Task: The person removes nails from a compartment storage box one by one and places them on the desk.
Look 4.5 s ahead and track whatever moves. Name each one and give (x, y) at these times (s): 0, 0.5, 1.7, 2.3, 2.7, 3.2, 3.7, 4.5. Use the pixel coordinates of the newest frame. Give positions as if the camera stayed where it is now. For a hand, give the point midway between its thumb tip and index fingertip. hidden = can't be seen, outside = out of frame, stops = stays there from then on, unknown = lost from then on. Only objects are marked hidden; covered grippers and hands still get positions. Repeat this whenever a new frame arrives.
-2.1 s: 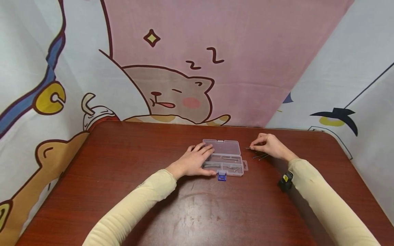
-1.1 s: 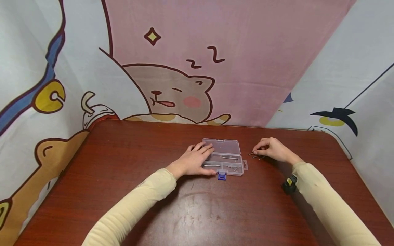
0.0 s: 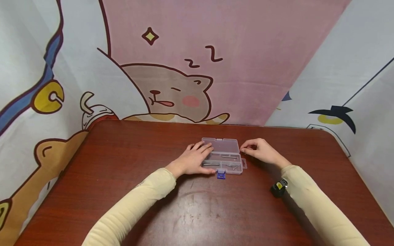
long silver nail: (215, 155) (215, 155) hidden (214, 160) (215, 160) (219, 158) (229, 157) (251, 158)
right hand: (246, 151) (234, 154) (222, 160) (222, 160) (223, 159) (228, 157) (239, 156) (264, 157)

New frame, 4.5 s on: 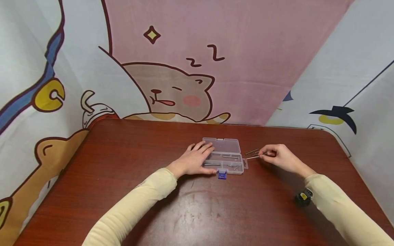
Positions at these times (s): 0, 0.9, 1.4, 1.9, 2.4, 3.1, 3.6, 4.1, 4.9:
right hand: (265, 157) (266, 155) (262, 153) (254, 153) (242, 157) (238, 159) (236, 160) stops

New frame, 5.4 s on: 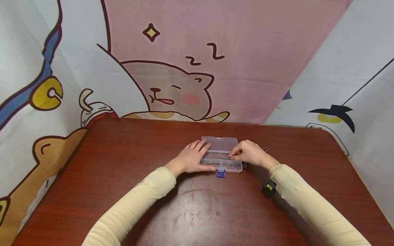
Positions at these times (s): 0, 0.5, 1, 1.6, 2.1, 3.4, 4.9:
long silver nail: (227, 158) (226, 157) (225, 157) (224, 157) (226, 155) (251, 154) (251, 153)
right hand: (235, 159) (234, 159) (233, 159) (230, 158) (231, 157) (264, 154) (252, 153)

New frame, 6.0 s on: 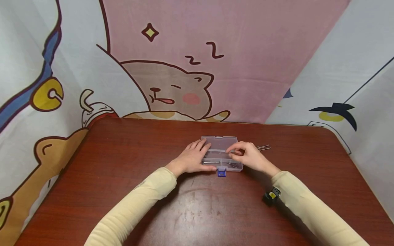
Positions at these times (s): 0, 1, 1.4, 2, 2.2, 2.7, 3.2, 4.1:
long silver nail: (211, 162) (211, 162) (211, 162) (209, 164) (208, 164) (209, 155) (223, 153) (249, 151)
right hand: (232, 155) (217, 164) (215, 164) (211, 167) (211, 167) (213, 156) (228, 153) (254, 153)

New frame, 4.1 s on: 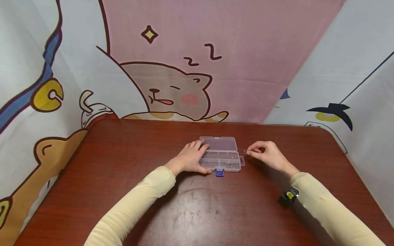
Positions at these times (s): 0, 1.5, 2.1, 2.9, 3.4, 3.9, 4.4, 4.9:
right hand: (252, 153) (260, 153) (252, 154) (242, 156) (234, 164) (231, 165) stops

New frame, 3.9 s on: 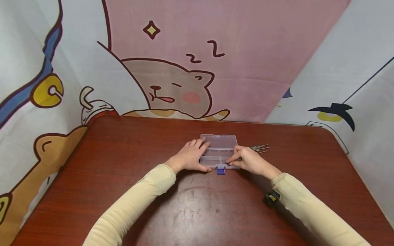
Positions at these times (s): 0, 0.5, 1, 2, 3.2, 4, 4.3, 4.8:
small silver nail: (227, 163) (226, 163) (226, 163) (245, 151) (254, 160) hidden hidden hidden
right hand: (232, 164) (231, 165) (231, 165) (250, 152) (260, 160) (253, 159) (245, 163) (240, 165)

